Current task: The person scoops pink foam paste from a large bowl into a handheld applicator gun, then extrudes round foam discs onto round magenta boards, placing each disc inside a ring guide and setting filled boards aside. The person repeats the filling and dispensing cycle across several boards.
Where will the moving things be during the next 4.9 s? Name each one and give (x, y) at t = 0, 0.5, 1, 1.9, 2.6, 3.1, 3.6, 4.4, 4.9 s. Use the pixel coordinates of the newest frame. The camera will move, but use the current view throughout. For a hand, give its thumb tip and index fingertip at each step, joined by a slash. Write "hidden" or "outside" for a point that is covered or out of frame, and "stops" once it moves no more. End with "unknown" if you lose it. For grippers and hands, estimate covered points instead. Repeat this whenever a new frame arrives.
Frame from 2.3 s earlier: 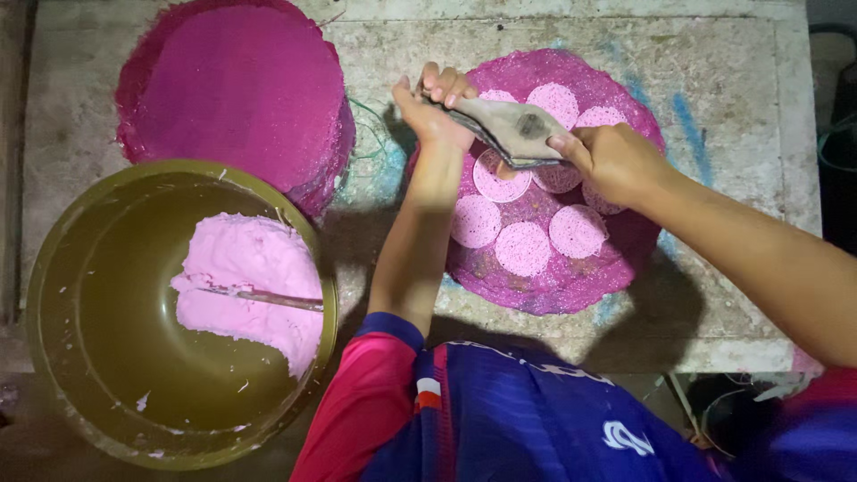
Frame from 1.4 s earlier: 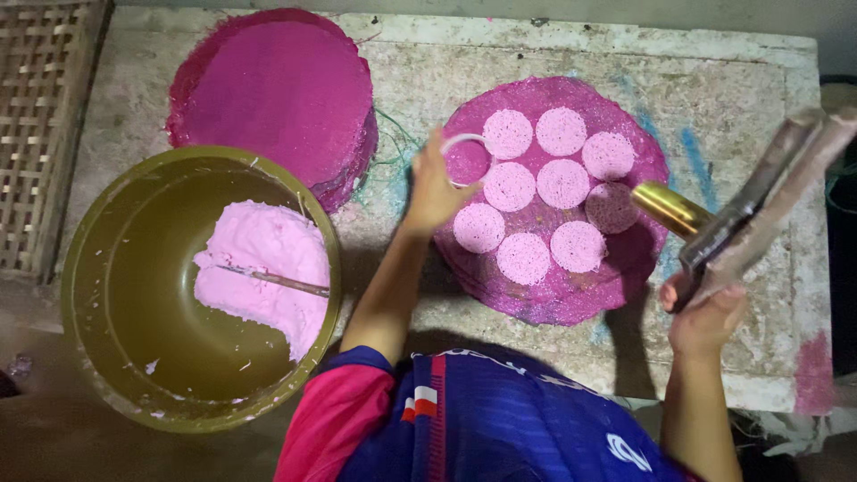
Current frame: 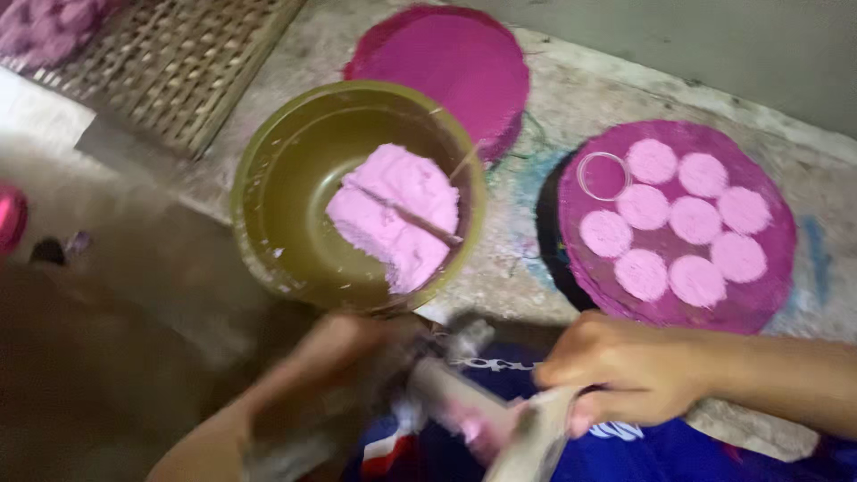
wooden-handled paste press with brass nozzle: (462, 402) (314, 219) (282, 223) (298, 214) (336, 194) (305, 180) (325, 171) (353, 216) (303, 197)
narrow wooden spatula: (408, 217) (408, 217) (360, 210) (418, 224) (406, 186) (385, 190) (392, 173) (409, 219) (375, 207)
left hand: (412, 346)/(419, 337) (334, 246)/(339, 238) (306, 224)/(290, 209) (321, 212)/(271, 178) (361, 215)/(354, 199) (334, 200)/(323, 182) (355, 196)/(320, 158) (364, 222)/(353, 192) (317, 208)/(285, 165)
right hand: (570, 430)/(574, 403) (418, 174)/(396, 137) (390, 215)/(394, 216) (481, 217)/(458, 214) (501, 211)/(463, 180) (466, 226)/(426, 189) (442, 200)/(415, 172) (453, 234)/(441, 218) (441, 219)/(432, 202)

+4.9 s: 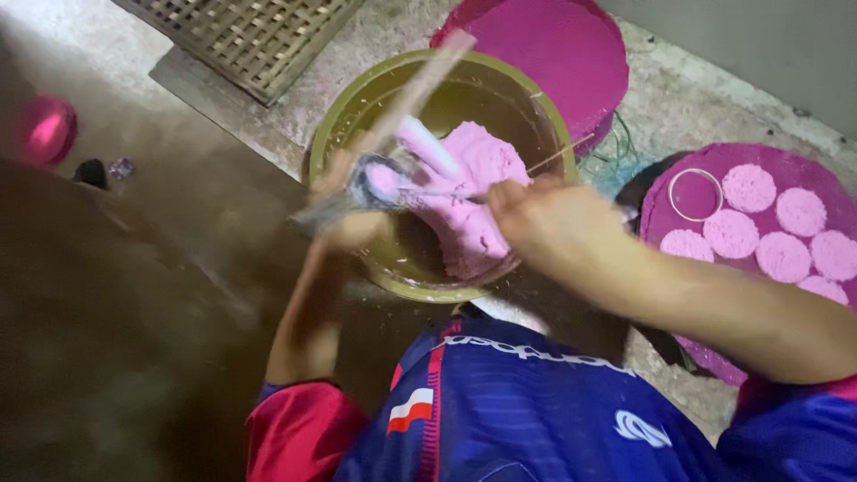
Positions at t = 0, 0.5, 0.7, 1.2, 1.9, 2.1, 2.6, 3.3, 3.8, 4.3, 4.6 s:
wooden-handled paste press with brass nozzle: (382, 171) (581, 247) (680, 308) (662, 379) outside outside (748, 346) (747, 284) (744, 258) (758, 261) (755, 258)
narrow wooden spatula: (462, 197) (457, 219) stops
round magenta mesh board: (763, 254) (763, 254) (763, 254) (763, 254) (717, 291) (714, 297) (784, 296) stops
left hand: (393, 184)/(372, 138) (543, 291)/(556, 257) (580, 333)/(595, 301) (602, 384)/(624, 365) (607, 229)/(604, 219) (597, 297)/(592, 279) (628, 198)/(709, 195) (630, 185)/(641, 192) (643, 155)/(649, 169) (655, 165)/(664, 176) (659, 157)/(672, 169)
right hand: (525, 221)/(519, 203) (720, 203)/(634, 136) (806, 285)/(769, 222) (667, 410)/(678, 385) (799, 466)/(785, 384) (782, 460)/(765, 389) (774, 403)/(680, 407) (750, 332)/(733, 395) (731, 317)/(710, 339) (755, 318)/(732, 340) (739, 310)/(726, 324)

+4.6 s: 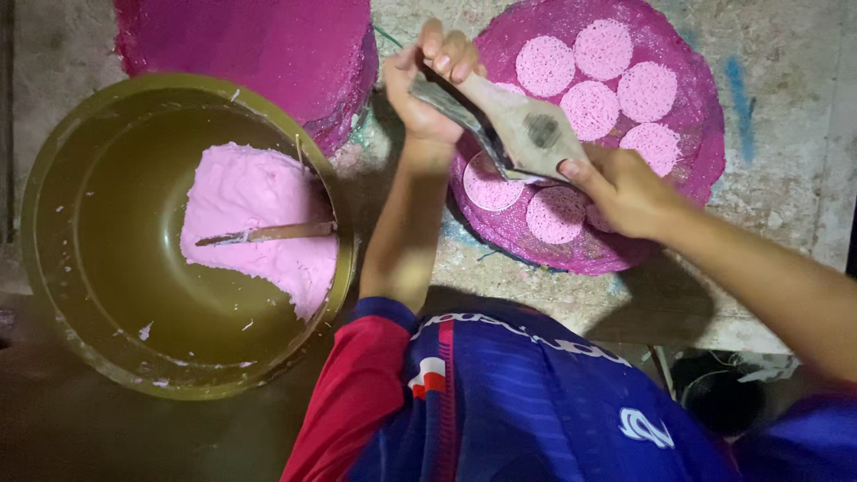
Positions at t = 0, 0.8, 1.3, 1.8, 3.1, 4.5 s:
wooden-handled paste press with brass nozzle: (522, 130) (739, 262) (741, 271) (759, 262) (759, 262) (780, 197)
white ring guide: (493, 181) (439, 201) (413, 242) (405, 233) (405, 233) (446, 193)
round magenta mesh board: (589, 134) (589, 134) (589, 134) (576, 124) outside (820, 48)
left hand: (411, 46)/(429, 54) (460, 220)/(410, 175) (419, 200)/(402, 169) (432, 92)/(424, 72) outside (416, 193)/(412, 186)
right hand: (566, 163)/(573, 172) (710, 293)/(749, 307) (702, 222)/(731, 213) (672, 72)/(679, 71) outside (749, 274)/(716, 256)

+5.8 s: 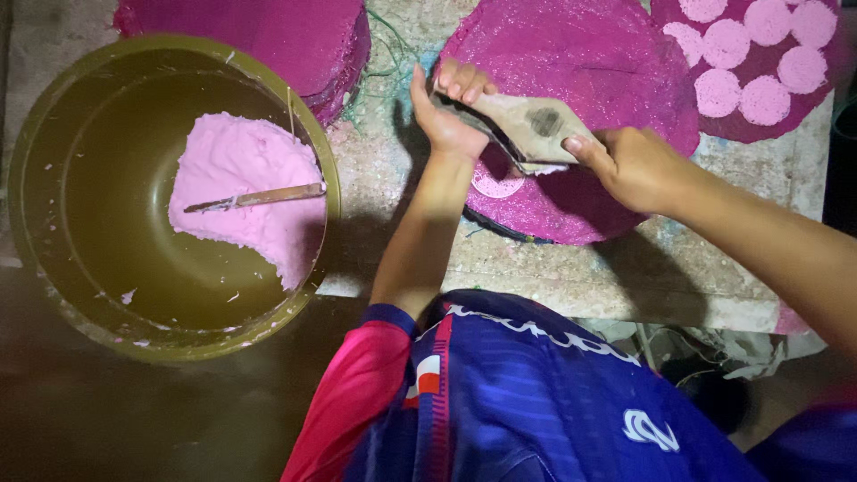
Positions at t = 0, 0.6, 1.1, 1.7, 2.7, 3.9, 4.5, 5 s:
wooden-handled paste press with brass nozzle: (529, 130) (522, 135) (521, 104) (578, 87) (680, 146) (321, 365) (141, 235) (101, 250)
white ring guide: (497, 170) (497, 170) (497, 170) (497, 162) (494, 160) (492, 55) stops
narrow wooden spatula: (257, 198) (257, 198) (257, 198) (257, 198) (257, 198) (257, 198) (241, 162) (260, 182)
left hand: (411, 61)/(441, 84) (407, 62)/(437, 84) (405, 27)/(440, 48) (473, 161)/(485, 134) (499, 193)/(483, 114) (280, 333)/(298, 315) (186, 241)/(167, 232) (139, 236)/(66, 231)
right hand: (568, 140)/(590, 159) (562, 141)/(582, 172) (568, 118)/(578, 137) (613, 122)/(594, 147) (699, 208)/(648, 204) (401, 341)/(413, 305) (287, 166)/(255, 129) (202, 201)/(211, 187)

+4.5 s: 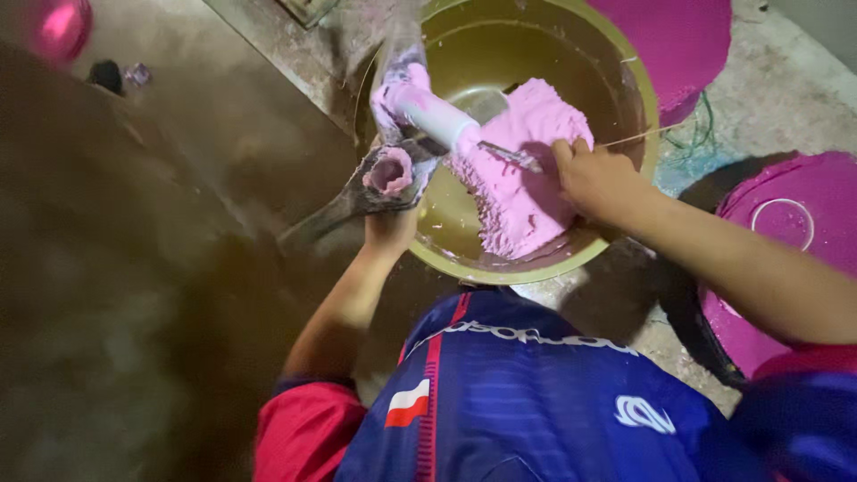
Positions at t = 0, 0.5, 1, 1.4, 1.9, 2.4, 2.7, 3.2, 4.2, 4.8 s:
wooden-handled paste press with brass nozzle: (399, 154) (398, 156) (401, 156) (405, 135) (493, 172) (461, 134) (451, 110) (468, 128) (482, 175) (423, 125)
narrow wooden spatula: (529, 162) (516, 182) (504, 198) (559, 234) (552, 183) (533, 149) (543, 205) (583, 188) (551, 217) (553, 188)
left hand: (424, 182)/(419, 166) (429, 164)/(396, 128) (435, 162)/(413, 137) (435, 149)/(408, 117) (501, 198)/(510, 163) (480, 148)/(462, 106) (468, 143)/(457, 99) (463, 147)/(440, 79) (480, 203)/(491, 169) (464, 151)/(466, 130)
right hand: (558, 190)/(562, 148) (463, 164)/(472, 156) (533, 230)/(533, 220) (596, 243)/(557, 231) (613, 207)/(602, 192) (579, 220)/(562, 164) (567, 235)/(551, 198) (616, 208)/(592, 195) (574, 250)/(575, 232) (609, 226)/(597, 195)

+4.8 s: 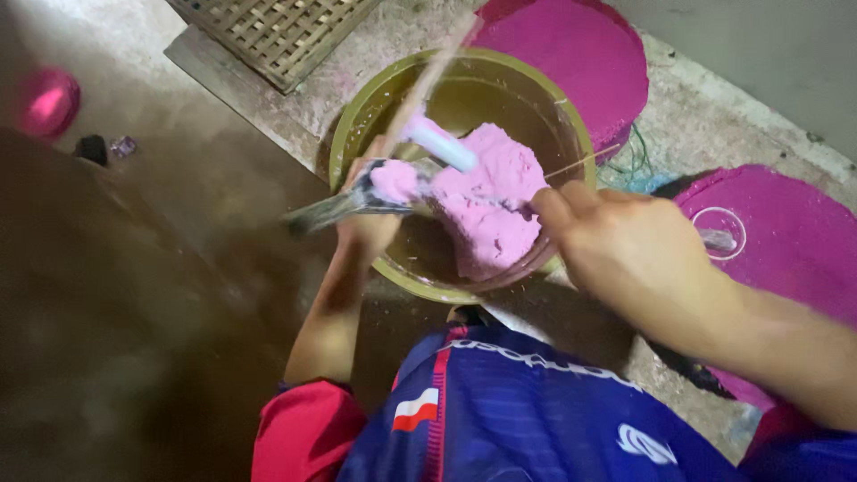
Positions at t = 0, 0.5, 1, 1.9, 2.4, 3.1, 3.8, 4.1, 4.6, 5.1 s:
wooden-handled paste press with brass nozzle: (395, 167) (418, 158) (391, 132) (716, 388) outside outside (782, 384) (812, 338) (776, 321) (763, 295)
white ring guide: (718, 233) (718, 233) (718, 233) (718, 233) (718, 233) (712, 307) (744, 320) stops
narrow wooden spatula: (502, 205) (480, 176) (479, 181) (511, 212) stops
round magenta mesh board: (777, 274) (777, 274) (777, 274) (777, 274) (764, 306) (810, 307) stops
left hand: (431, 186)/(431, 169) (445, 173)/(404, 121) (414, 175)/(412, 160) (701, 409)/(737, 386) (673, 241)/(668, 218) (674, 328)/(713, 260) (759, 253)/(829, 249) (740, 230)/(763, 218) (708, 221)/(723, 219) (717, 189)/(724, 197)
right hand: (548, 229)/(536, 206) (516, 214)/(501, 188) (506, 197)/(510, 155) (748, 455)/(785, 388) outside/(830, 423) outside (815, 443)/(736, 432) outside/(808, 431) (816, 359)/(808, 429) (796, 342)/(764, 361)

